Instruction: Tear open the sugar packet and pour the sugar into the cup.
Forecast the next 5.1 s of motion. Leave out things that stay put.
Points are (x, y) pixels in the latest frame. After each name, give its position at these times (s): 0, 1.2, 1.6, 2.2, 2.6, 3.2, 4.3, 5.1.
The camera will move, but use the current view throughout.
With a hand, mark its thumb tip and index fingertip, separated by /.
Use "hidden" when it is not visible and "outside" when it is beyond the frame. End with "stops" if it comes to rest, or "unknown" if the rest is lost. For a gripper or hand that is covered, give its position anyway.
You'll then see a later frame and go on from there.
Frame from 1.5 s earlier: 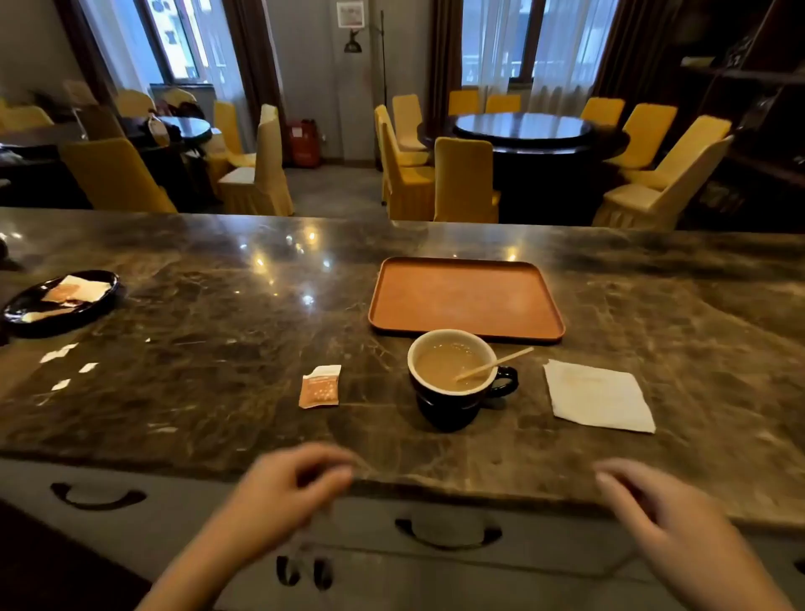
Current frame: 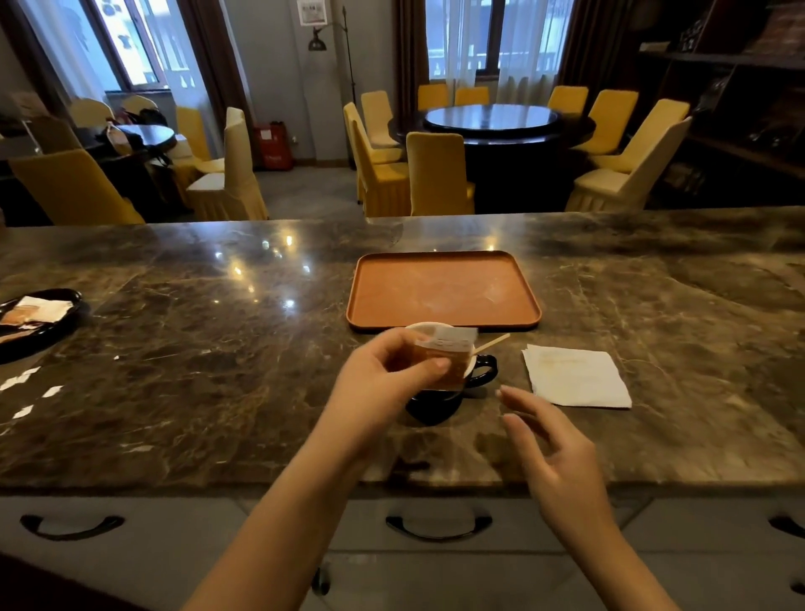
orange and white sugar packet: (447, 355) (457, 286) (444, 299) (441, 305) (438, 307) (440, 308) (460, 274) (440, 288)
left hand: (447, 364)/(447, 345) (451, 287)/(451, 278) (437, 307)/(433, 305) (435, 314)/(432, 308) (434, 316)/(430, 311) (434, 315)/(430, 311) (450, 282)/(449, 279) (438, 273)/(438, 277)
right hand: (507, 416)/(495, 384) (462, 289)/(456, 293) (446, 298)/(441, 301) (443, 305)/(438, 308) (441, 307)/(438, 312) (443, 307)/(439, 311) (456, 289)/(446, 277) (450, 270)/(448, 271)

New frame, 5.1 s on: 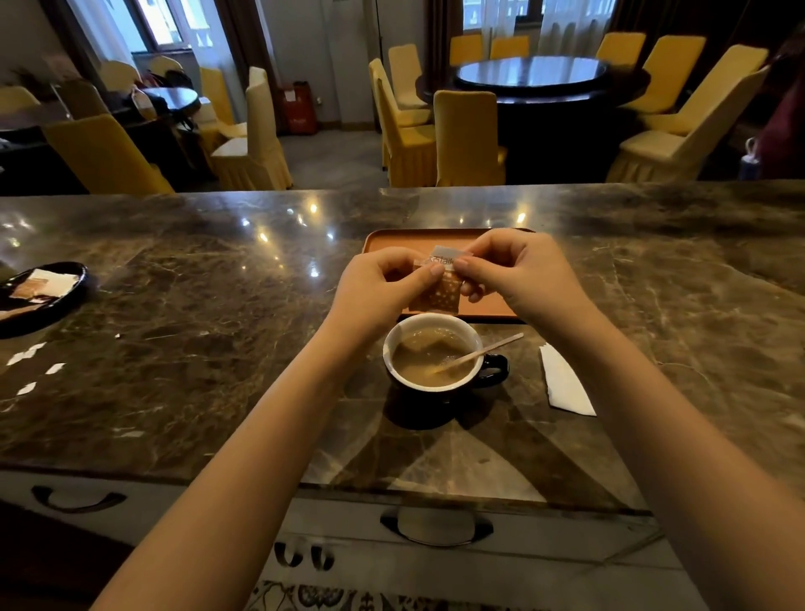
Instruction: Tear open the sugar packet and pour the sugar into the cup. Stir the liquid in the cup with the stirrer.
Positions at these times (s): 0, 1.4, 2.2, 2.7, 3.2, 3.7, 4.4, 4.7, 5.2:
orange and white sugar packet: (440, 281) (283, 359) (277, 362) stops
wooden stirrer: (477, 354) (470, 350) (459, 356) (473, 332) (468, 357) (462, 334) (487, 340) (461, 340) (481, 353)
left hand: (440, 263)/(441, 266) (275, 344)/(266, 335) (376, 379)/(363, 337) stops
right hand: (455, 259)/(453, 260) (470, 318)/(464, 338) (460, 333)/(451, 348) (478, 306)/(467, 319) (466, 327)/(460, 347) (466, 309)/(457, 320) (487, 308)/(480, 324) (464, 316)/(453, 330) (482, 319)/(474, 340)

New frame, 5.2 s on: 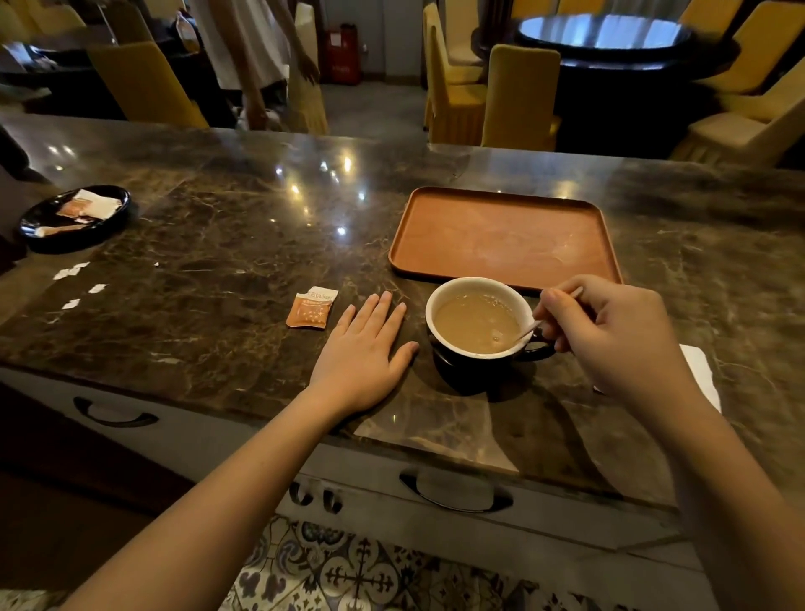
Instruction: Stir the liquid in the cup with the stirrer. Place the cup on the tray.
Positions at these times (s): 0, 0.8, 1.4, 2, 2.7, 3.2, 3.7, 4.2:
wooden stirrer: (537, 324) (551, 295) (548, 295) (588, 304) (694, 379) (653, 397) (643, 402) (647, 402)
right hand: (544, 287)/(531, 309) (569, 277)/(555, 277) (570, 276)/(555, 278) (634, 284)/(604, 291) (714, 412)/(699, 380) (662, 449)/(667, 406) (637, 464)/(648, 415) (646, 431)/(647, 396)

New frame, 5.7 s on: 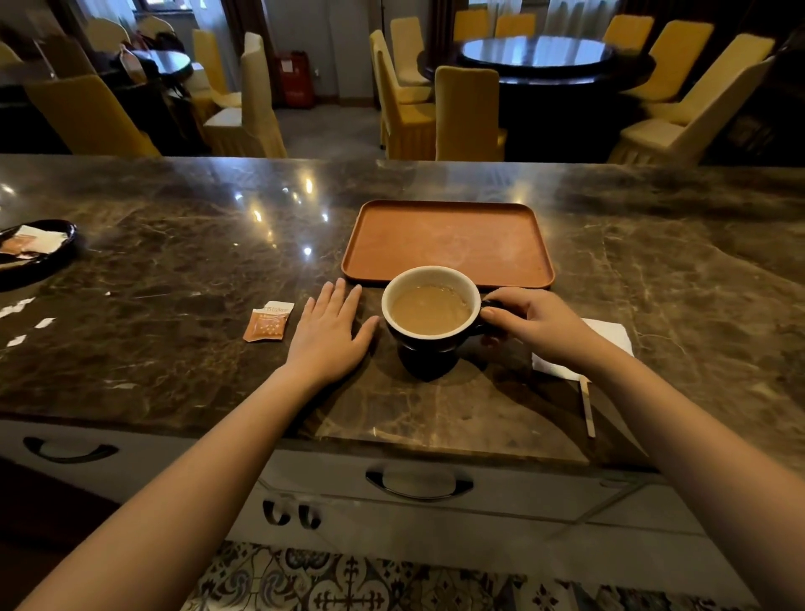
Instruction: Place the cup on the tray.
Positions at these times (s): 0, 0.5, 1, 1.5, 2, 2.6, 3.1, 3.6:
black cup with white interior: (430, 314) (446, 254) (447, 223) stops
right hand: (482, 308)/(468, 308) (493, 256)/(479, 255) (485, 226)/(474, 223) (477, 224)/(466, 224) (479, 220)/(468, 217) (479, 217)/(469, 215) (479, 219)/(469, 219) (490, 237)/(489, 224)

